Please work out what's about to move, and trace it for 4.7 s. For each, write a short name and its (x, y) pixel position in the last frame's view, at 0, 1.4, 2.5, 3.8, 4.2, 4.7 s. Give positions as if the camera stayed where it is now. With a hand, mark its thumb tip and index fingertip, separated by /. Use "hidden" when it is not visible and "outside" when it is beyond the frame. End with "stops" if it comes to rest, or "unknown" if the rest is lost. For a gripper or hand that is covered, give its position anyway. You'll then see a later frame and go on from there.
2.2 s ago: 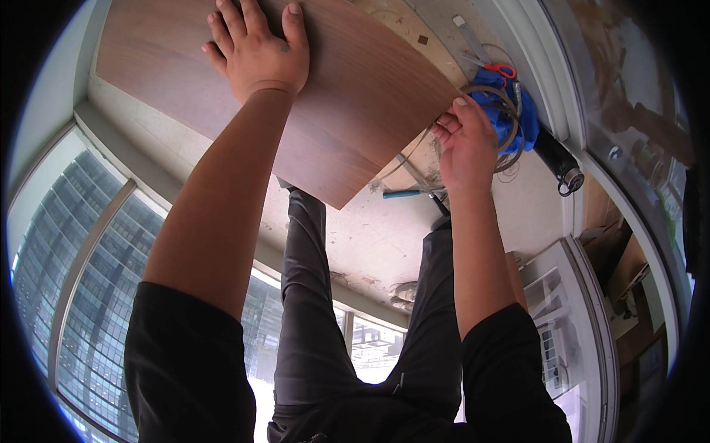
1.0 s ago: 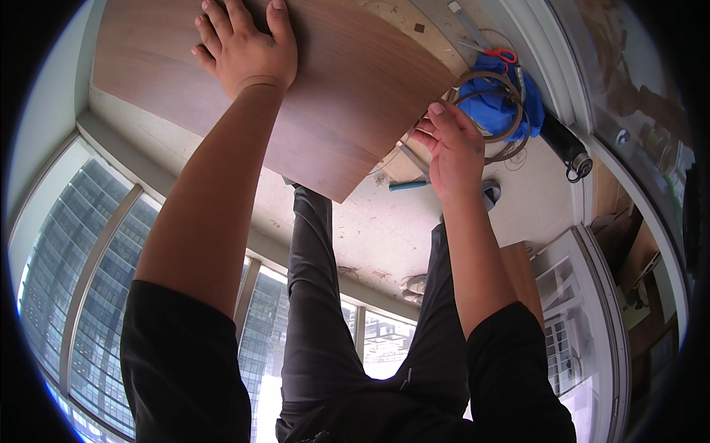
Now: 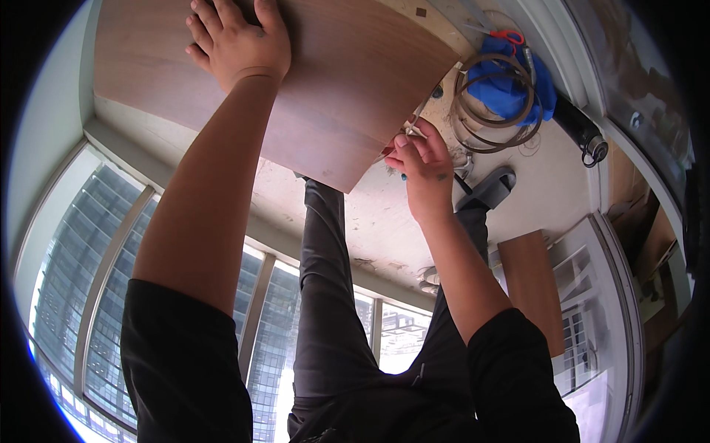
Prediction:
brown edge banding strip: (394, 144) (373, 179) (377, 162) stops
right hand: (396, 139)/(404, 123) (391, 143)/(380, 131) (433, 91)/(416, 94) (412, 120)/(408, 107) stops

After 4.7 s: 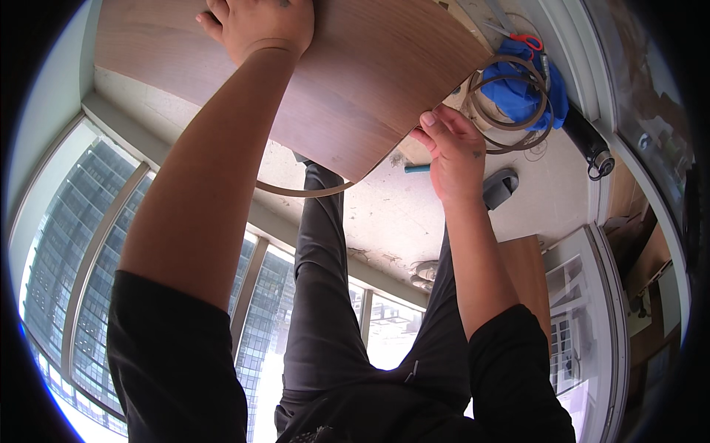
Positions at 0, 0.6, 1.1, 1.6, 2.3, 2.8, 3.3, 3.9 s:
right hand: (430, 112)/(424, 102) (399, 146)/(397, 132) (402, 147)/(399, 138) (399, 146)/(397, 137) (394, 141)/(389, 130) (442, 96)/(428, 90) (453, 87)/(446, 73) (451, 84)/(444, 74)

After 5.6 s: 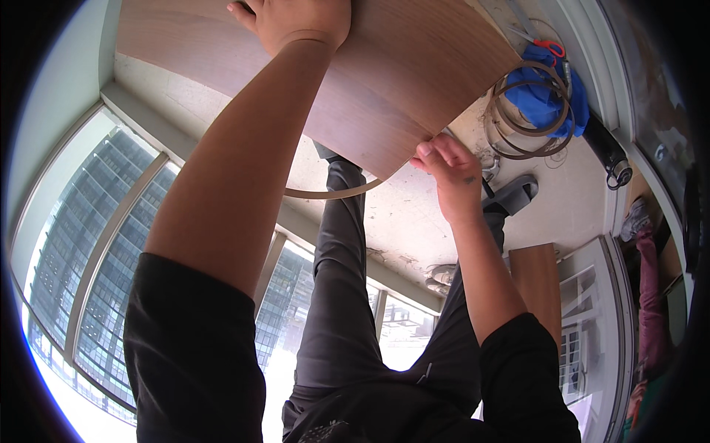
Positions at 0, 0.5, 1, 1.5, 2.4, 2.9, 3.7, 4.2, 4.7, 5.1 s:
right hand: (424, 144)/(419, 133) (407, 168)/(406, 153) (384, 182)/(381, 173) (385, 183)/(383, 174) (401, 168)/(397, 168) (405, 165)/(404, 168) (426, 145)/(423, 150) (455, 117)/(451, 124) (487, 165)/(485, 165) (452, 168)/(451, 170)

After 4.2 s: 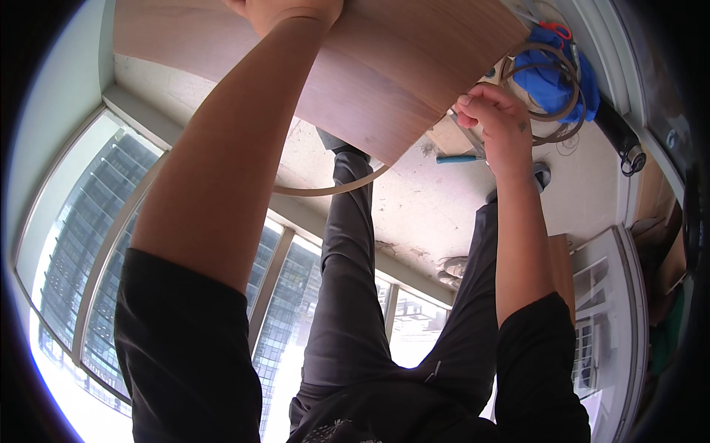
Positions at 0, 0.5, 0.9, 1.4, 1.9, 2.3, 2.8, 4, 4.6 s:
claw hammer with teal handle: (472, 158) (472, 158) (472, 158) (495, 184) (503, 190) (482, 215) (424, 248) (395, 190) (410, 181)
right hand: (464, 98)/(460, 106) (498, 153)/(496, 153) (462, 158)/(461, 160) (486, 176)/(484, 180) (494, 191)/(495, 192) (468, 212)/(467, 220) (427, 222)/(414, 235) (410, 163)/(412, 149) (423, 152)/(423, 146)

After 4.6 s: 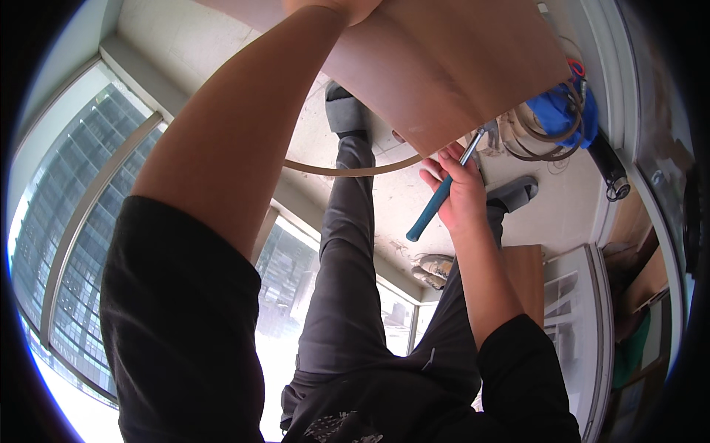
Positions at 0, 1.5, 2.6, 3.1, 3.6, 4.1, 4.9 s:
claw hammer with teal handle: (453, 175) (428, 227) (475, 199) (481, 194) (552, 122) (550, 79) (505, 104)
right hand: (446, 150)/(445, 145) (444, 201)/(429, 219) (495, 170)/(477, 187) (500, 168)/(477, 176) (574, 122)/(539, 117) (571, 80)/(531, 79) (505, 101)/(489, 109)

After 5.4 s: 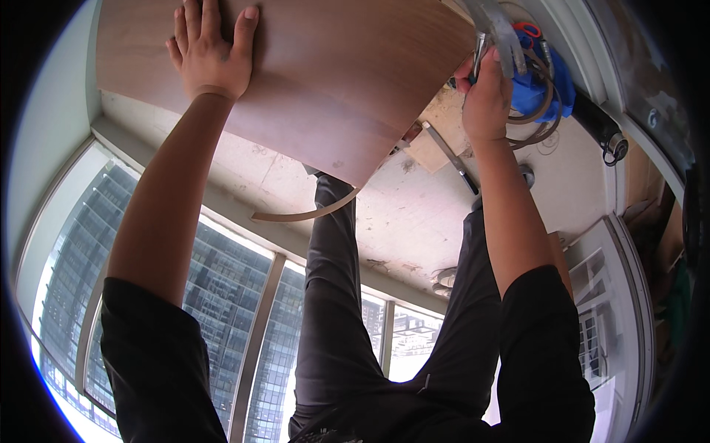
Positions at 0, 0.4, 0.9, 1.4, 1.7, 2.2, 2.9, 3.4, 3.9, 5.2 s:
claw hammer with teal handle: (481, 55) (429, 123) (375, 180) (376, 203) (371, 195) (394, 151) (491, 76) (480, 57) (448, 95) (370, 177)
right hand: (491, 50)/(463, 71) (428, 116)/(419, 127) (376, 174)/(378, 180) (379, 203)/(380, 196) (377, 193)/(382, 189) (398, 146)/(400, 147) (503, 65)/(472, 85) (505, 38)/(455, 58) (453, 89)/(435, 109) (372, 170)/(375, 176)

